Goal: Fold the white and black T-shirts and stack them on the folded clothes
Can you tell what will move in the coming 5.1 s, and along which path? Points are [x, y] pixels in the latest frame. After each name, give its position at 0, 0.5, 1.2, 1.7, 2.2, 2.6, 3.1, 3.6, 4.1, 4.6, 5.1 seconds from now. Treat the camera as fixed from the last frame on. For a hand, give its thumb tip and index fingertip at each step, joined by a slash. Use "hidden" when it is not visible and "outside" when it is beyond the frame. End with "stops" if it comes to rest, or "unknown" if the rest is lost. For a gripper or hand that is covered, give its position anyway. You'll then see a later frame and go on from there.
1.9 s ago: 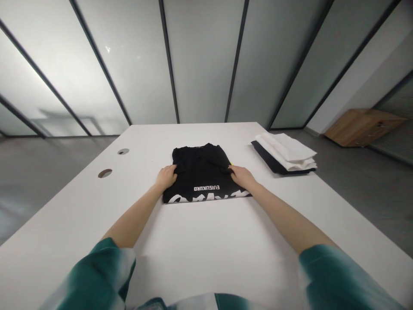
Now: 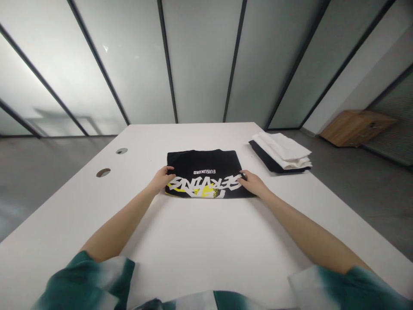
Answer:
left hand: [177, 176]/[174, 170] [171, 189]/[171, 181] [163, 190]/[160, 184] [167, 169]/[165, 164] [163, 158]/[164, 153] [187, 168]/[180, 159] [184, 169]/[175, 162] [194, 173]/[192, 164] [194, 162]/[190, 160] [199, 157]/[197, 151] [198, 157]/[196, 155]
right hand: [238, 179]/[238, 174] [238, 179]/[237, 175] [238, 180]/[237, 175] [238, 179]/[237, 174] [239, 179]/[237, 175] [231, 178]/[230, 167] [216, 173]/[218, 164] [194, 195]/[198, 179] [206, 181]/[205, 179] [223, 193]/[221, 194] [214, 192]/[214, 194]

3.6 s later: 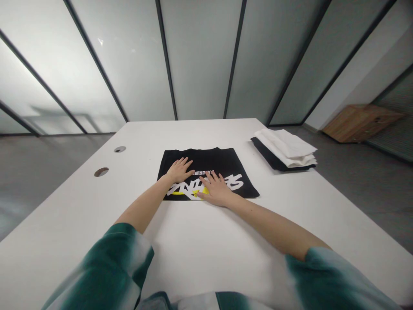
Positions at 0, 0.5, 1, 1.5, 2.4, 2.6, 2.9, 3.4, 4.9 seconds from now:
black T-shirt with white and yellow print: [204, 174] [201, 171] [202, 170] [202, 171] [202, 172] [202, 175] [207, 152] [207, 142] [200, 171]
left hand: [194, 171]/[192, 161] [195, 159]/[190, 158] [200, 154]/[197, 148] [199, 155]/[196, 153] [196, 151]/[195, 153] [195, 149]/[194, 151] [191, 126]/[191, 127] [188, 144]/[188, 146] [203, 170]/[196, 160]
right hand: [195, 194]/[198, 178] [207, 179]/[206, 177] [224, 192]/[222, 192] [216, 191]/[215, 192] [211, 179]/[212, 177] [223, 172]/[222, 170] [237, 139]/[239, 136] [236, 150]/[234, 152] [205, 166]/[205, 158]

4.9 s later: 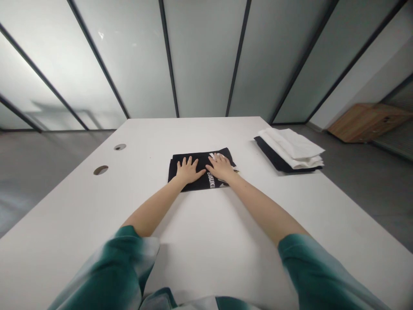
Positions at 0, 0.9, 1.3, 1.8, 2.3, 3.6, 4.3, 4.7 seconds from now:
black T-shirt with white and yellow print: [202, 171] [201, 171] [203, 171] [203, 171] [207, 175] [208, 158] [210, 166] [209, 165]
left hand: [205, 170]/[198, 159] [190, 176]/[186, 165] [190, 170]/[187, 169] [203, 158]/[201, 152] [191, 164]/[188, 167] [195, 143]/[198, 136] [189, 164]/[185, 158] [191, 158]/[192, 152]
right hand: [207, 165]/[207, 157] [220, 168]/[220, 164] [228, 158]/[226, 160] [220, 188]/[216, 187] [230, 163]/[227, 162] [229, 146]/[227, 139] [231, 167]/[230, 162] [227, 159]/[227, 155]

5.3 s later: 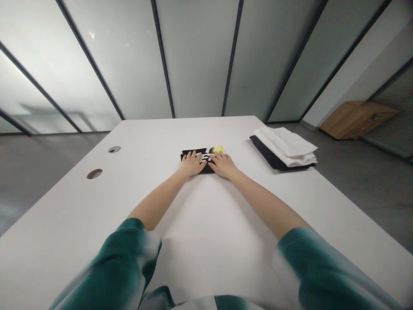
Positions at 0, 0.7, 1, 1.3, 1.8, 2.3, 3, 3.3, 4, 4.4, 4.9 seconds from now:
black T-shirt with white and yellow print: [205, 161] [206, 161] [206, 161] [206, 159] [202, 160] [205, 160] [212, 163] [212, 162] [210, 160] [211, 157] [214, 162]
left hand: [206, 162]/[202, 154] [197, 162]/[192, 155] [199, 174]/[199, 158] [188, 163]/[185, 154] [192, 161]/[188, 157] [194, 162]/[190, 155] [203, 167]/[199, 156] [213, 188]/[219, 173] [212, 177]/[214, 169] [207, 164]/[207, 163] [214, 176]/[217, 171]
right hand: [209, 163]/[209, 156] [226, 159]/[223, 157] [223, 161]/[222, 156] [221, 163]/[219, 163] [218, 161]/[216, 157] [217, 165]/[219, 163] [227, 161]/[229, 159] [239, 158]/[235, 156] [220, 172]/[216, 168] [227, 158]/[234, 155] [234, 153]/[223, 162]

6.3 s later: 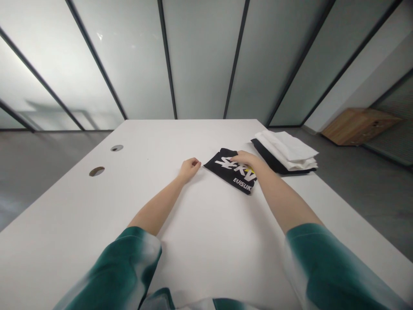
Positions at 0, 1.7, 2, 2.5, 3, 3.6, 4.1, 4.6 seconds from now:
black T-shirt with white and yellow print: [233, 170] hidden [294, 142] stops
left hand: [199, 164]/[200, 167] [200, 165]/[201, 167] [200, 165]/[201, 168] [198, 164]/[200, 164] [195, 170]/[191, 161] [201, 175]/[191, 162] stops

